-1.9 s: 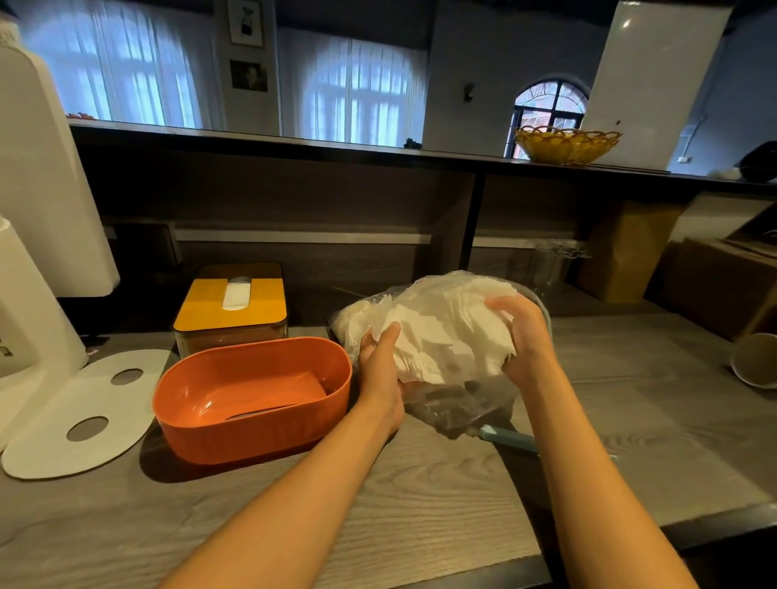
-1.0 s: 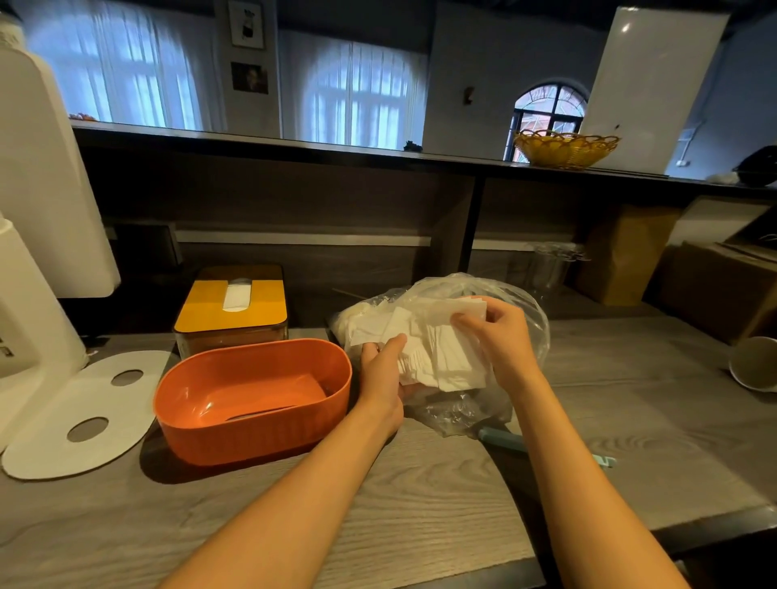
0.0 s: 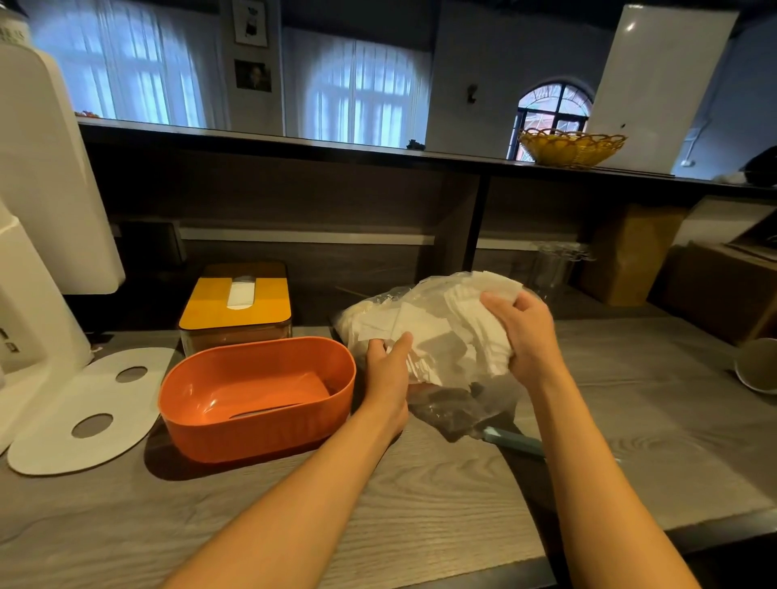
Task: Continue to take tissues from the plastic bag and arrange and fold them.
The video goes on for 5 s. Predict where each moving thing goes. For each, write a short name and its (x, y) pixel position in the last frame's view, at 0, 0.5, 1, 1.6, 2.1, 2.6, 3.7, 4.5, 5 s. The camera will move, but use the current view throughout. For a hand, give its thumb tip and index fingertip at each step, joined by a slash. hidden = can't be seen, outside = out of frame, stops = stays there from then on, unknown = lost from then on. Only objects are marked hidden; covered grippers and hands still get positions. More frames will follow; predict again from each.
thick stack of white tissues: (452, 330) (437, 355) (462, 328) (434, 353) (420, 323) (440, 322) (446, 345) (414, 345) (426, 341)
left hand: (407, 333)/(401, 334) (397, 333)/(400, 332) (397, 329)/(398, 330) (424, 338)/(402, 343) (414, 324)/(405, 320) (396, 325)/(393, 324) (450, 368)/(435, 331) (391, 332)/(355, 331) (403, 331)/(364, 327)
right hand: (482, 296)/(480, 287) (438, 333)/(433, 323) (509, 284)/(510, 269) (442, 346)/(444, 334) (440, 311)/(443, 304) (486, 302)/(480, 289) (475, 280)/(475, 272) (419, 364)/(409, 341) (492, 283)/(483, 281)

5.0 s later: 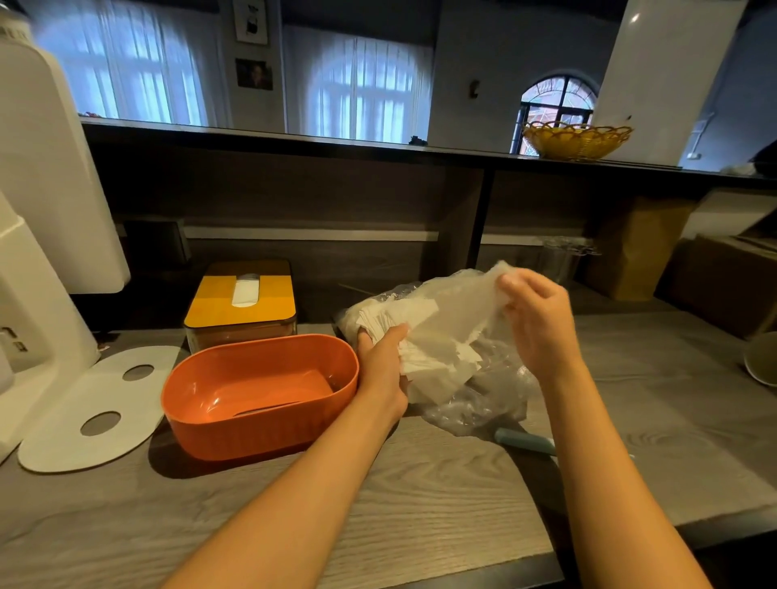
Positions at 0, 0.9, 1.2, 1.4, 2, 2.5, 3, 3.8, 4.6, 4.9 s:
thick stack of white tissues: (431, 338) (433, 348) (426, 336) (421, 333) (426, 338) (433, 342) (429, 319) (435, 322) (448, 325) (473, 317)
left hand: (408, 327)/(368, 324) (441, 322)/(398, 323) (424, 324)/(401, 323) (414, 322)/(411, 323) (416, 326)/(410, 326) (425, 316)/(399, 320) (409, 315)/(385, 292) (411, 317)/(419, 306) (388, 310)/(387, 306) (405, 320)/(406, 323)
right hand: (498, 278)/(488, 277) (441, 312)/(446, 289) (459, 309)/(451, 286) (450, 343)/(436, 324) (471, 313)/(458, 308) (449, 308)/(434, 303) (441, 311)/(443, 315) (439, 312)/(440, 307) (465, 311)/(462, 308) (495, 291)/(476, 282)

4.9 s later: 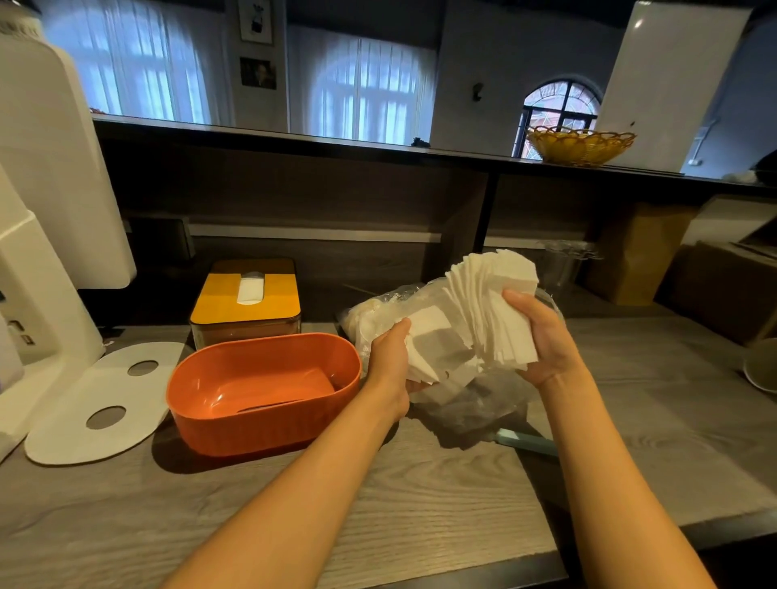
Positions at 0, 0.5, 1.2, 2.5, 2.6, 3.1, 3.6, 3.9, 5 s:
thick stack of white tissues: (476, 318) (449, 328) (483, 310) (489, 313) (486, 313) (453, 318) (475, 310) (459, 323) (460, 330)
left hand: (409, 320)/(409, 323) (406, 314)/(412, 316) (414, 327)/(402, 322) (416, 320)/(408, 318) (405, 318)/(404, 316) (404, 313)/(411, 312) (410, 314)/(413, 310) (421, 315)/(419, 309) (384, 307)/(396, 329)
right hand: (499, 293)/(480, 284) (454, 313)/(447, 311) (511, 283)/(491, 278) (506, 286)/(502, 278) (502, 285)/(491, 271) (453, 305)/(460, 289) (480, 292)/(484, 277) (472, 307)/(469, 306) (467, 310)/(452, 299)

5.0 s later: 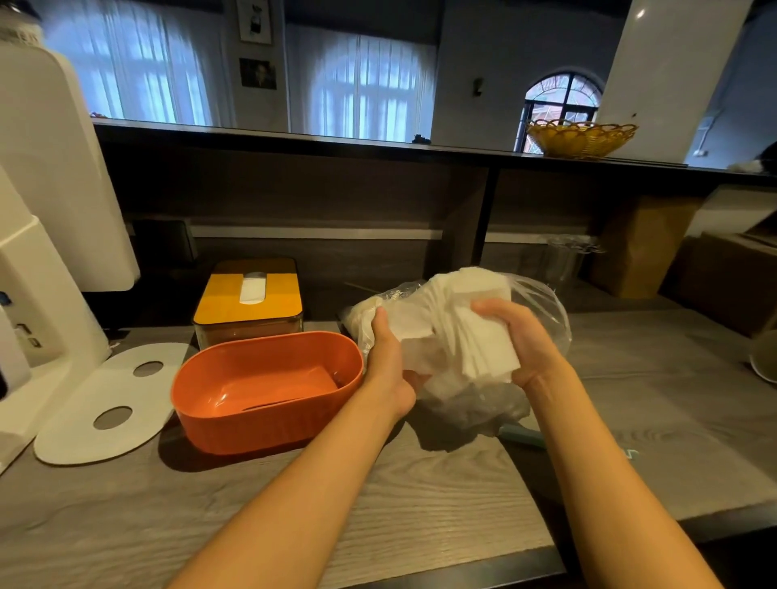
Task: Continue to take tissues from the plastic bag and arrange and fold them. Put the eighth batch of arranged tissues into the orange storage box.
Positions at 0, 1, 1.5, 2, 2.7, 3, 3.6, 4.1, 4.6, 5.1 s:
thick stack of white tissues: (461, 325) (460, 318) (438, 319) (466, 342) (340, 457) (332, 459) (329, 496) (338, 467) (333, 470) (325, 487)
left hand: (385, 304)/(398, 326) (394, 312)/(392, 297) (440, 322)/(434, 304) (475, 353)/(450, 314) (323, 472)/(318, 421) (315, 429)/(307, 401) (288, 425)/(310, 430) (334, 494)/(316, 387) (303, 432)/(296, 413) (280, 416)/(292, 434)
right hand: (467, 306)/(453, 295) (472, 302)/(461, 288) (439, 297)/(438, 286) (465, 315)/(473, 304) (362, 469)/(377, 411) (342, 411)/(379, 393) (354, 417)/(342, 437) (376, 400)/(364, 424) (355, 409)/(383, 396) (361, 420)/(364, 407)

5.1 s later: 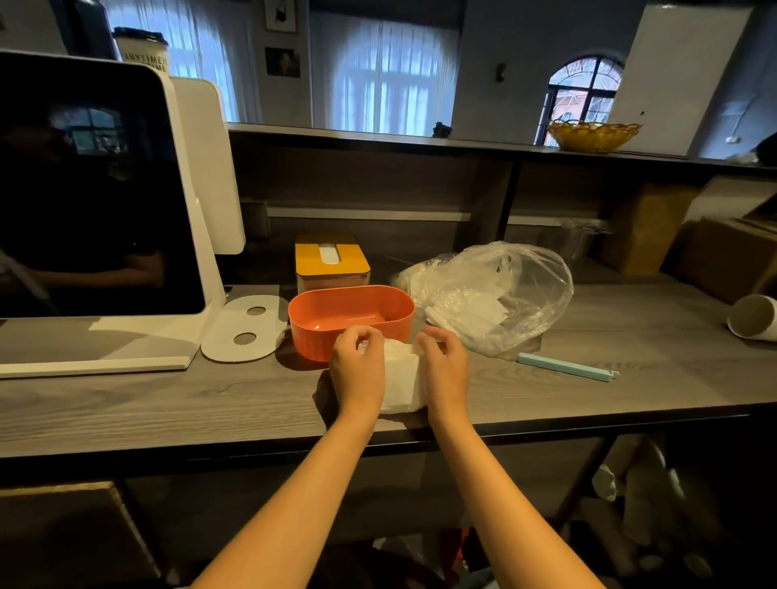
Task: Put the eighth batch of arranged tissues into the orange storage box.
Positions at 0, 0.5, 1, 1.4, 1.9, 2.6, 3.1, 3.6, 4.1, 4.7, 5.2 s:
thick stack of white tissues: (401, 375) (402, 376) (399, 377) (388, 359) (369, 336) (392, 362) (392, 372) (389, 377) (389, 383) (342, 314) (327, 278)
left hand: (370, 330)/(380, 340) (375, 333)/(388, 329) (403, 373)/(406, 350) (386, 372)/(395, 354) (362, 319)/(356, 330) (371, 359)/(372, 330) (362, 335)/(370, 331) (351, 342)/(368, 336) (370, 331)/(385, 354) (333, 303)/(332, 299) (324, 284)/(318, 270)
right hand: (423, 335)/(424, 328) (418, 342)/(410, 339) (431, 314)/(413, 334) (391, 339)/(393, 321) (365, 323)/(367, 318) (405, 373)/(401, 335) (405, 336)/(398, 338) (415, 334)/(401, 347) (412, 333)/(399, 360) (351, 302)/(352, 284) (327, 262)/(334, 273)

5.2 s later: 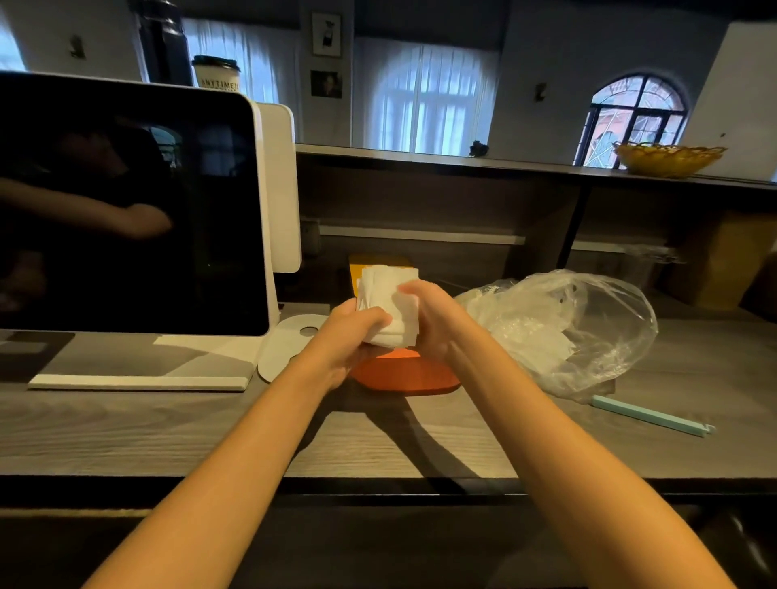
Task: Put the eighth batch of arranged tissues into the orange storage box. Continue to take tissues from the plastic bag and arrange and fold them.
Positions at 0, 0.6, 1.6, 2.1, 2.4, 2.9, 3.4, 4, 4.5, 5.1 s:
thick stack of white tissues: (388, 305) (377, 335) (369, 341) (378, 342) stops
small bunch of white tissues: hidden hidden hidden hidden hidden (530, 345) (526, 358) (592, 322) (568, 305) (535, 341)
clear plastic bag: (565, 330) (565, 330) (565, 330) (565, 330) (565, 330) (553, 332) (549, 331) (536, 327) (550, 343) (550, 343)
left hand: (391, 313)/(381, 296) (336, 303)/(340, 307) (338, 298)/(346, 308) (464, 250)/(473, 248) (543, 273)/(550, 272) (520, 307)/(506, 301) (505, 301)/(499, 306) (502, 303)/(489, 305) (511, 288)/(538, 293) (539, 333)/(535, 324)
right hand: (392, 289)/(396, 300) (379, 341)/(399, 328) (355, 297)/(362, 330) (519, 254)/(486, 265) (609, 291)/(582, 298) (550, 305)/(551, 322) (517, 317)/(531, 316) (595, 285)/(595, 291) (586, 270)/(574, 266) (550, 299)/(542, 319)

